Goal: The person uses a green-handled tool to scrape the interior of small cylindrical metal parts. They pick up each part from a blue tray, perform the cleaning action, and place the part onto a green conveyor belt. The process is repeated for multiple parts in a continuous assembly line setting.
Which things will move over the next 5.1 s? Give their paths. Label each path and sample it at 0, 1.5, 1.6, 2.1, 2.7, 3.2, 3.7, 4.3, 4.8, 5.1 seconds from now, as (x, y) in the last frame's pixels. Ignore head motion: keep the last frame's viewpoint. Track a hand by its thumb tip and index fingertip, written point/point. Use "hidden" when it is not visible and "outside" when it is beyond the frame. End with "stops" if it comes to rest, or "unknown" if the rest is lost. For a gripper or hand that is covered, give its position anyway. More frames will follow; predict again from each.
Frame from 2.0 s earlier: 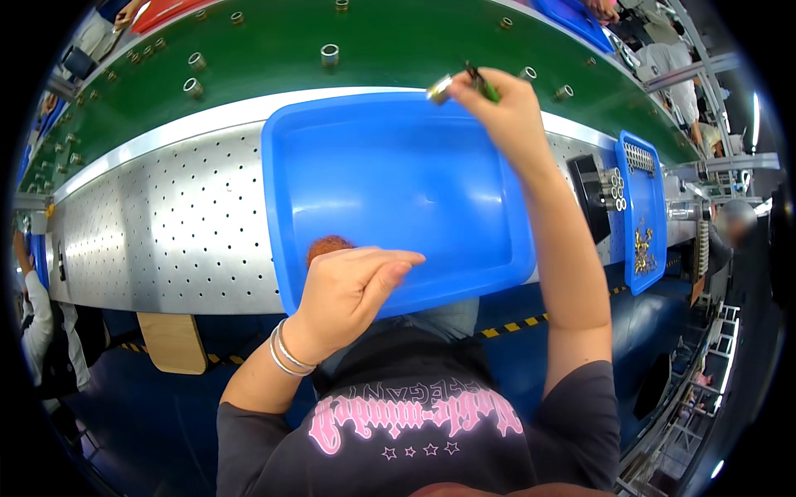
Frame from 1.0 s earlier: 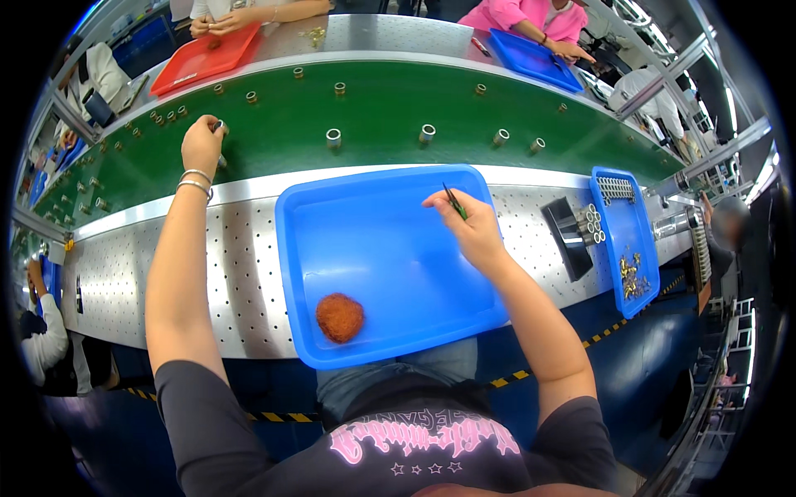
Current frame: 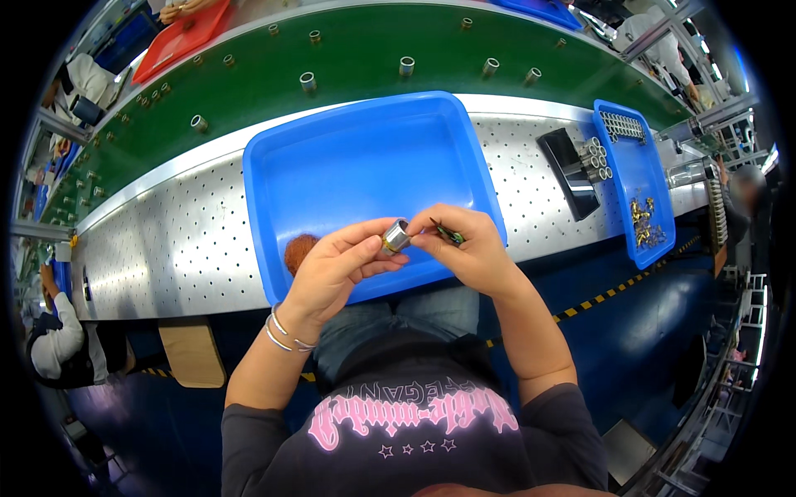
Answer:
green-handled snips: (448, 232) (462, 240) (466, 243) (429, 252) (465, 225) (467, 220) (470, 211) (460, 214) (466, 188) (486, 159)
cylindrical metal part: (396, 236) (389, 232) (388, 227) (383, 227) (370, 222) (386, 239) (380, 241) (373, 245) (390, 265) (404, 273)
left hand: (376, 236)/(399, 226) (384, 246)/(385, 208) (381, 242)/(383, 205) (379, 241)/(372, 203) (363, 234)/(365, 203) (381, 255)/(378, 210) (374, 255)/(369, 207) (372, 259)/(368, 219) (394, 277)/(393, 235) (402, 287)/(398, 236)
right hand: (418, 240)/(415, 231) (415, 243)/(409, 243) (420, 244)/(416, 243) (399, 255)/(403, 241) (424, 235)/(422, 236) (424, 233)/(423, 216) (425, 223)/(426, 221) (424, 222)/(422, 226) (425, 199)/(419, 215) (454, 149)/(444, 168)

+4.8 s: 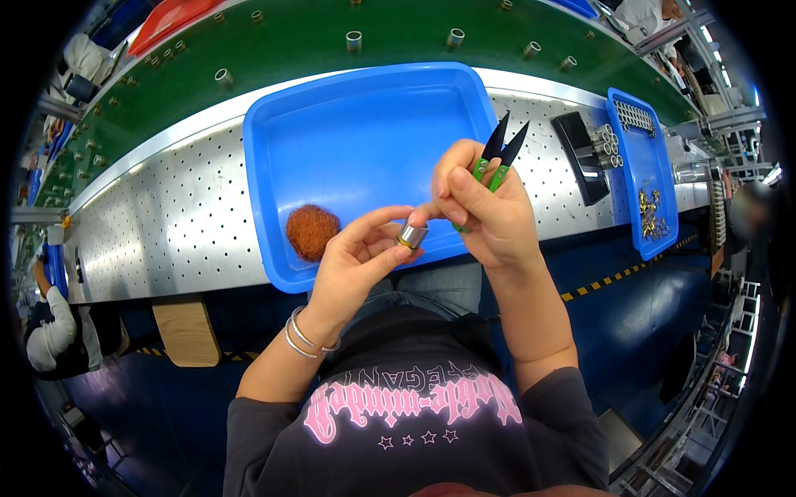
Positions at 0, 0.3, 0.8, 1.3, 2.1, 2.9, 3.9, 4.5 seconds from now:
green-handled snips: (496, 158) (517, 130) (597, 146) (610, 161) (580, 145) (431, 213) (433, 223) (432, 224)
cylindrical metal part: (412, 235) (422, 245) (391, 214) (389, 214) (398, 223) (376, 196) (383, 205) hidden
left hand: (407, 249)/(407, 205) (416, 260)/(412, 206) (384, 228)/(387, 189) (386, 228)/(386, 188) (395, 241)/(397, 199) (376, 213)/(366, 173) (382, 223)/(371, 179) unknown
right hand: (453, 166)/(443, 183) (484, 117)/(472, 135) (572, 132)/(545, 149) (596, 154)/(544, 178) (542, 113)/(480, 144) (413, 221)/(414, 201) (416, 227)/(414, 211) (415, 230)/(413, 213)

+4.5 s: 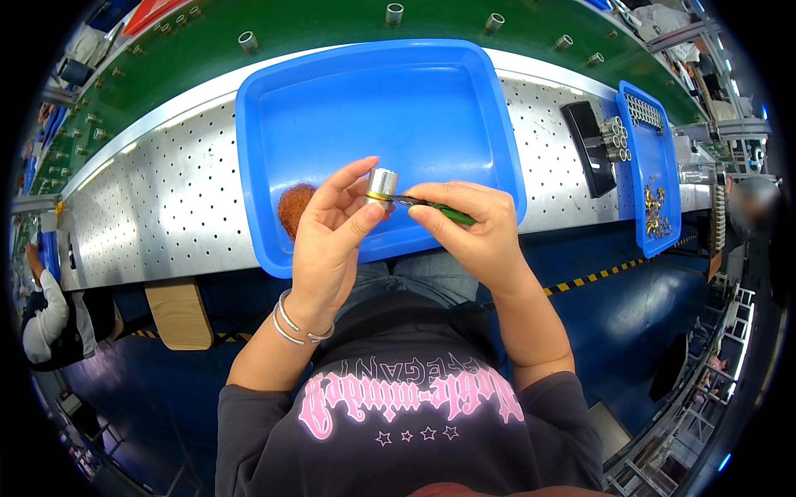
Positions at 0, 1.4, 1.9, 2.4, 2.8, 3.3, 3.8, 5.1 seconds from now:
green-handled snips: (434, 207) (416, 206) (436, 199) (420, 207) (427, 211) (452, 215) (464, 202) (427, 212)
cylindrical metal part: hidden (371, 191) (372, 194) (373, 194) (379, 198) (387, 210) (392, 213) (370, 190)
right hand: (416, 213)/(414, 195) (395, 217)/(401, 199) (409, 205)/(415, 191) (403, 210)/(402, 188) (413, 215)/(409, 191) (427, 210)/(429, 201) (428, 202)/(434, 183) (406, 216)/(412, 199)

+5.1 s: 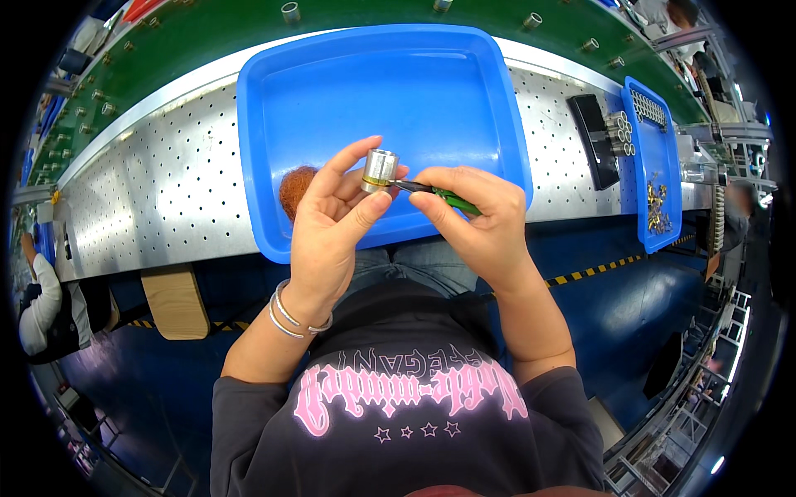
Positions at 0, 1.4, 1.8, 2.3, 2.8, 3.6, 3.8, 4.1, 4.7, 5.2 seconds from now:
green-handled snips: (438, 194) (431, 195) (432, 196) (459, 151) (466, 114) (421, 47) (451, 7) (429, 3) (553, 197) (542, 193)
cylindrical metal part: (379, 170) (377, 172) (371, 171) (365, 170) (382, 134) (362, 64) (407, 13) (399, 8) (422, 6) (422, 6)
right hand: (416, 198)/(422, 181) (411, 200)/(417, 181) (411, 199)/(417, 183) (463, 156)/(469, 138) (427, 115)/(417, 117) (386, 53)/(386, 57) (418, 13)/(421, 16) (416, 4)/(424, 6) (552, 178)/(552, 195) (545, 176)/(550, 198)

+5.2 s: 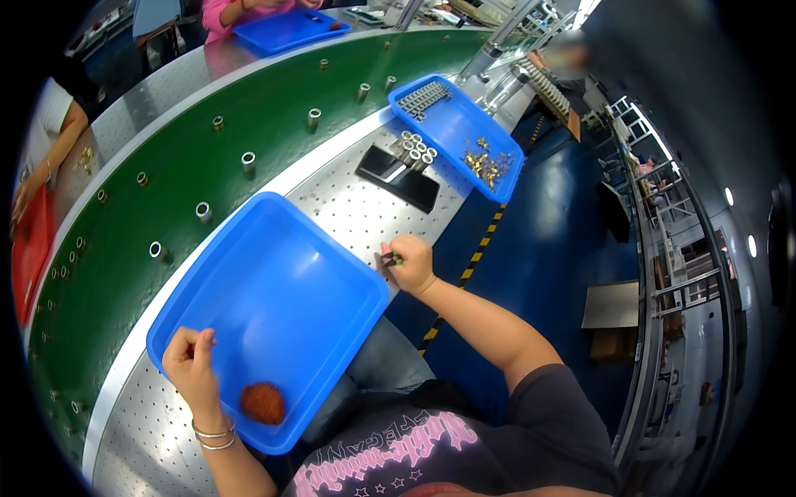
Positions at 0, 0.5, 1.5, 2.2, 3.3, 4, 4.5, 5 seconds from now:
green-handled snips: (391, 260) (387, 262) (376, 248) stops
left hand: (202, 325)/(204, 347) (201, 331)/(198, 365) (195, 330)/(194, 370) (194, 330)/(196, 366) (191, 329)/(193, 365) (193, 328)/(194, 365) stops
right hand: (383, 247)/(399, 257) (377, 251)/(396, 252) (371, 241)/(384, 245) (371, 242)/(380, 244) (372, 243)/(384, 245) stops

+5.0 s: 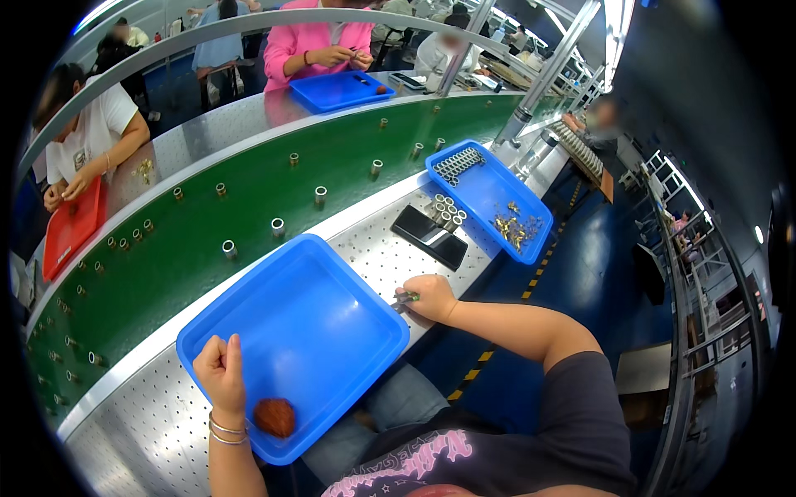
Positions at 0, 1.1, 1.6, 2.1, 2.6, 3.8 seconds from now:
green-handled snips: (405, 298) (421, 284) (422, 292) (401, 300) (400, 276) (391, 301)
cylindrical metal part: (71, 342) (71, 342) (97, 340) (132, 336) (177, 330) (357, 332)
left hand: (234, 335)/(224, 367) (180, 315)/(192, 327) (78, 333)/(65, 323) (73, 336)/(71, 328) (166, 332)/(164, 311) (335, 362)/(331, 341)
right hand: (399, 293)/(414, 296) (410, 285)/(425, 286) (408, 290)/(425, 293) (405, 298)/(409, 298) (391, 278)/(392, 273) (367, 324)/(361, 328)

